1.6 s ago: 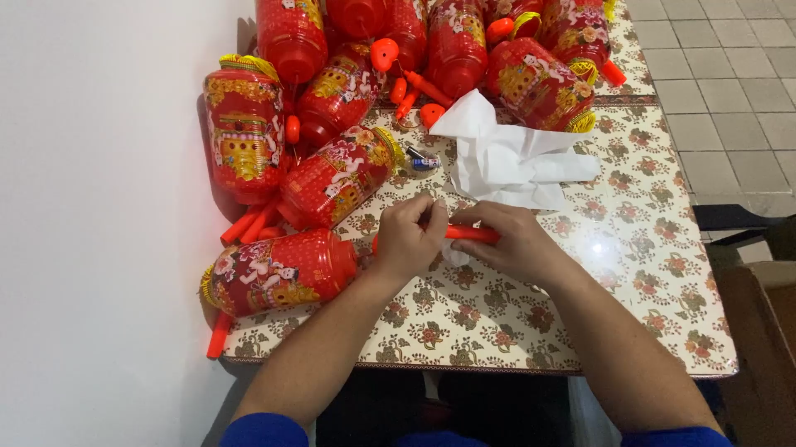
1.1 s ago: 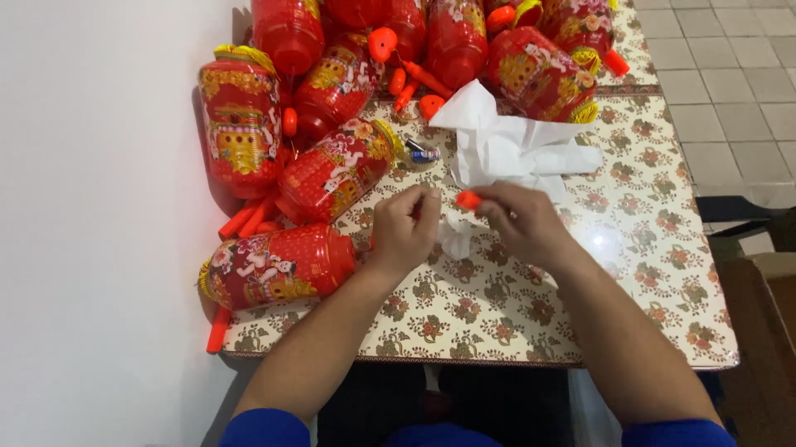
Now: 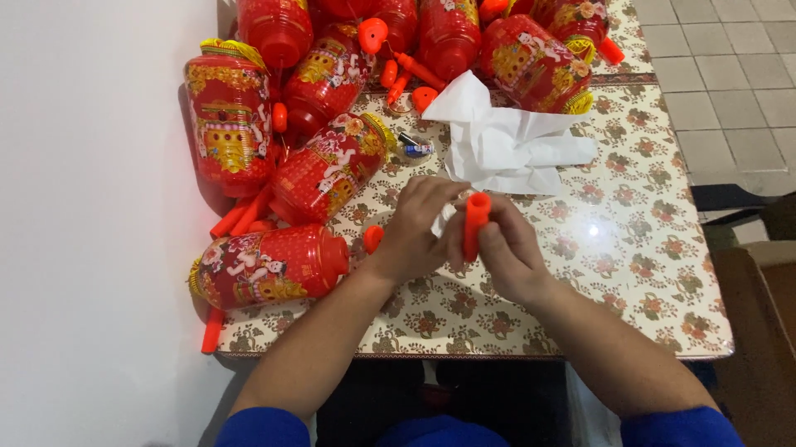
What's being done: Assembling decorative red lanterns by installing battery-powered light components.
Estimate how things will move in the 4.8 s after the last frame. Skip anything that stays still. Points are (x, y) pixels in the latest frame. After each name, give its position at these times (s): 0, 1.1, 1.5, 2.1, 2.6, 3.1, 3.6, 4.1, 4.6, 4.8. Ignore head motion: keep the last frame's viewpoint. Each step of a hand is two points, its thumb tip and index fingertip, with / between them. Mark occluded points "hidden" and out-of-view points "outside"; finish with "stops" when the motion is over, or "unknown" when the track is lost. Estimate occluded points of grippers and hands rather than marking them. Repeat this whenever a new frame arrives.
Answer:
orange tube handle: (475, 225) (447, 203) (441, 211) (444, 217) (465, 197) (473, 196) (472, 195) (464, 199) (460, 195) (472, 200)
left hand: (459, 216)/(470, 188) (466, 278)/(464, 222) (477, 269)/(469, 227) (472, 255)/(469, 230) (442, 261)/(449, 239) (437, 238)/(450, 213) (439, 218)/(449, 195) (424, 218)/(439, 203) (425, 210)/(432, 177) (428, 206)/(438, 178)
right hand: (487, 230)/(447, 214) (464, 208)/(422, 179) (459, 216)/(417, 187) (458, 220)/(425, 196) (470, 200)/(450, 194) (478, 202)/(462, 199) (478, 200)/(461, 197) (470, 203)/(454, 200) (464, 201)/(455, 191) (459, 207)/(457, 193)

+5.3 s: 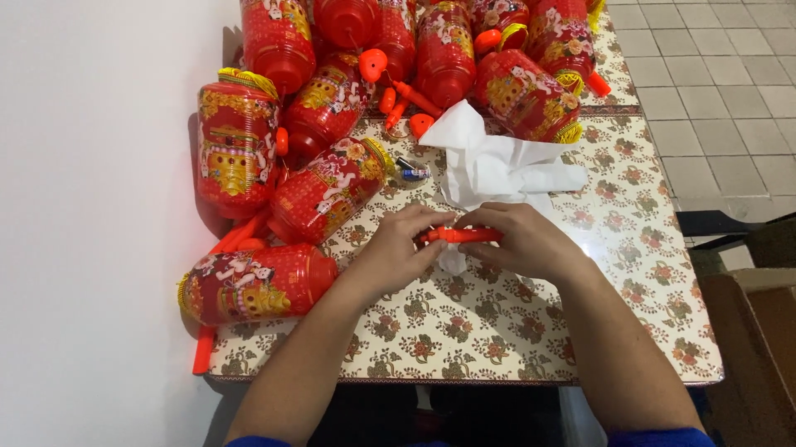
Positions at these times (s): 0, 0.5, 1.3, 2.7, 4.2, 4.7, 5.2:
left hand: (439, 249)/(452, 224) (443, 247)/(449, 231) (444, 239)/(445, 234) (448, 248)/(443, 241) (451, 248)/(444, 241) (452, 248)/(442, 245) (447, 239)/(440, 237)

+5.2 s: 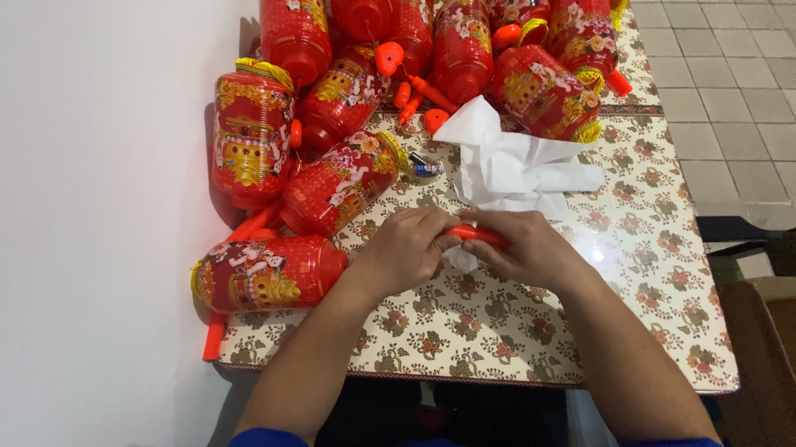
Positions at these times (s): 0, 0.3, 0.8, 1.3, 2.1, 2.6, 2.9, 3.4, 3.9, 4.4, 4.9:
orange tube handle: (480, 236) (479, 237) (480, 237) (471, 236) (471, 262) (470, 262) (470, 250) (479, 234) (481, 233) (449, 240) (453, 243)
small orange handle cap: (450, 231) (450, 232) (449, 232) (433, 234) (439, 271) (439, 269) (438, 256) (454, 233) hidden hidden hidden
blue and white battery: (428, 169) (428, 169) (428, 169) (428, 169) (433, 173) (427, 188) (423, 196) hidden hidden hidden hidden
left hand: (458, 235)/(451, 233) (458, 236)/(453, 232) (457, 239)/(453, 233) (385, 203)/(412, 191) (429, 207)/(443, 180) (411, 214)/(433, 194) (425, 202)/(434, 191) (445, 225)/(450, 221) (456, 227)/(435, 234) (428, 224)/(412, 243) (418, 220)/(406, 240)
right hand: (464, 244)/(460, 226) (466, 244)/(464, 229) (464, 249)/(466, 232) (463, 242)/(466, 228) (473, 275)/(464, 260) (473, 275)/(462, 259) (473, 263)/(459, 241) (470, 245)/(463, 227) (468, 249)/(463, 225) (451, 242)/(440, 237) (442, 258)/(440, 236)

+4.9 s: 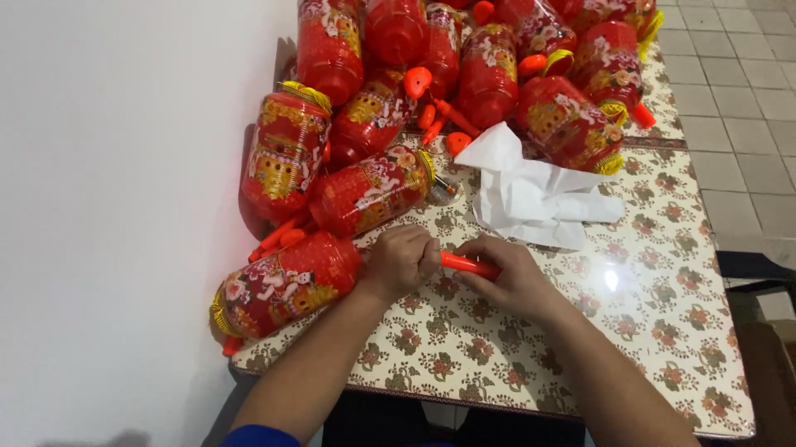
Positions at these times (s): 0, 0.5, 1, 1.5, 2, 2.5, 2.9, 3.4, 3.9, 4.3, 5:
orange tube handle: (470, 264) (476, 264) (489, 272) (491, 264) (486, 263) (488, 262) (492, 249) (483, 248) (482, 250) (483, 249) (486, 238)
blue and white battery: hidden hidden hidden hidden hidden hidden hidden (440, 226) (444, 236) (452, 240) hidden
left hand: (437, 240)/(424, 259) (456, 243)/(441, 263) (468, 251)/(447, 269) (462, 244)/(443, 268) (460, 240)/(442, 266) (460, 237)/(442, 268) (455, 244)/(455, 221) (443, 228)/(449, 218) (451, 235)/(446, 222) (460, 239)/(452, 231) (437, 217)/(457, 184)
right hand: (458, 278)/(458, 256) (478, 266)/(468, 260) (476, 281)/(468, 263) (478, 276)/(475, 254) (475, 269)/(469, 254) (476, 266)/(471, 250) (480, 260)/(480, 238) (476, 256)/(472, 239) (476, 258)/(471, 242) (475, 258)/(469, 241) (487, 243)/(481, 231)

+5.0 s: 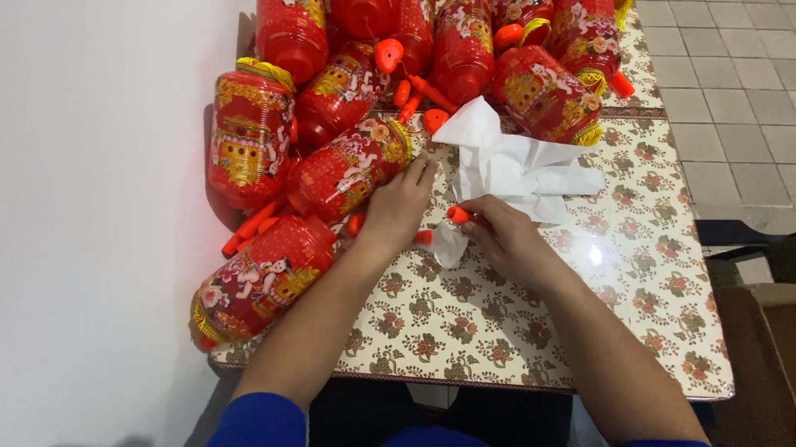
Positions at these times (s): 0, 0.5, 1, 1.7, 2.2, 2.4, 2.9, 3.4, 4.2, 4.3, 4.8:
orange tube handle: (464, 217) (459, 220) (455, 229) (463, 228) (468, 236) (467, 236) (465, 239) (469, 228) (466, 233) (468, 230) (487, 222)
black and copper battery: (414, 178) (409, 187) (429, 215) hidden hidden hidden hidden (439, 227) hidden hidden hidden
left hand: (414, 198)/(433, 163) (432, 198)/(420, 171) (440, 217)/(426, 201) (405, 253)/(417, 232) (431, 239)/(441, 226) (432, 241)/(442, 230) (439, 241)/(449, 234) (419, 245)/(426, 229) (441, 212)/(448, 231) (443, 214)/(450, 230) (447, 228)/(453, 229)
right hand: (465, 223)/(459, 210) (460, 227)/(452, 215) (457, 237)/(445, 219) (466, 238)/(461, 222) (456, 245)/(454, 226) (453, 248)/(452, 226) (458, 245)/(457, 232) (456, 238)/(454, 218) (453, 244)/(470, 202) (461, 240)/(480, 200) (482, 230)/(514, 207)

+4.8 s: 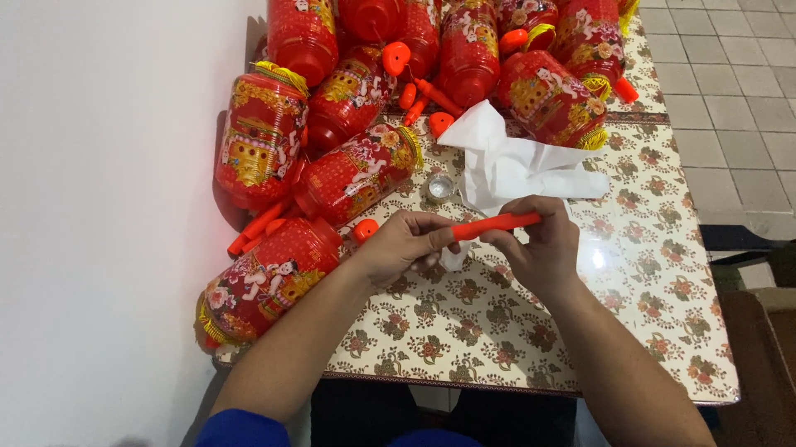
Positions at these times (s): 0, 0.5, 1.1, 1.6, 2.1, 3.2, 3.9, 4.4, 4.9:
orange tube handle: (495, 225) (482, 223) (497, 260) (502, 260) (493, 266) (492, 275) (501, 274) (503, 278) (504, 280)
blue and white battery: hidden (436, 211) (461, 242) (476, 234) (467, 237) (463, 246) stops
black and copper battery: hidden hidden (432, 241) (443, 234) (431, 238) (448, 245) (447, 241) (450, 246) (450, 249)
left hand: (455, 230)/(461, 231) (443, 220)/(446, 201) (468, 255)/(464, 231) (461, 247)/(459, 204) (454, 241)/(450, 224) (467, 259)/(466, 235) (471, 254)/(469, 237) (477, 264)/(473, 246) (473, 267)/(470, 256)
right hand: (489, 233)/(522, 210) (477, 237)/(503, 220) (456, 250)/(459, 231) (463, 242)/(460, 233) (457, 247)/(455, 240) (457, 256)/(455, 246) (452, 269)/(457, 227) (455, 271)/(456, 232) (456, 271)/(456, 236)

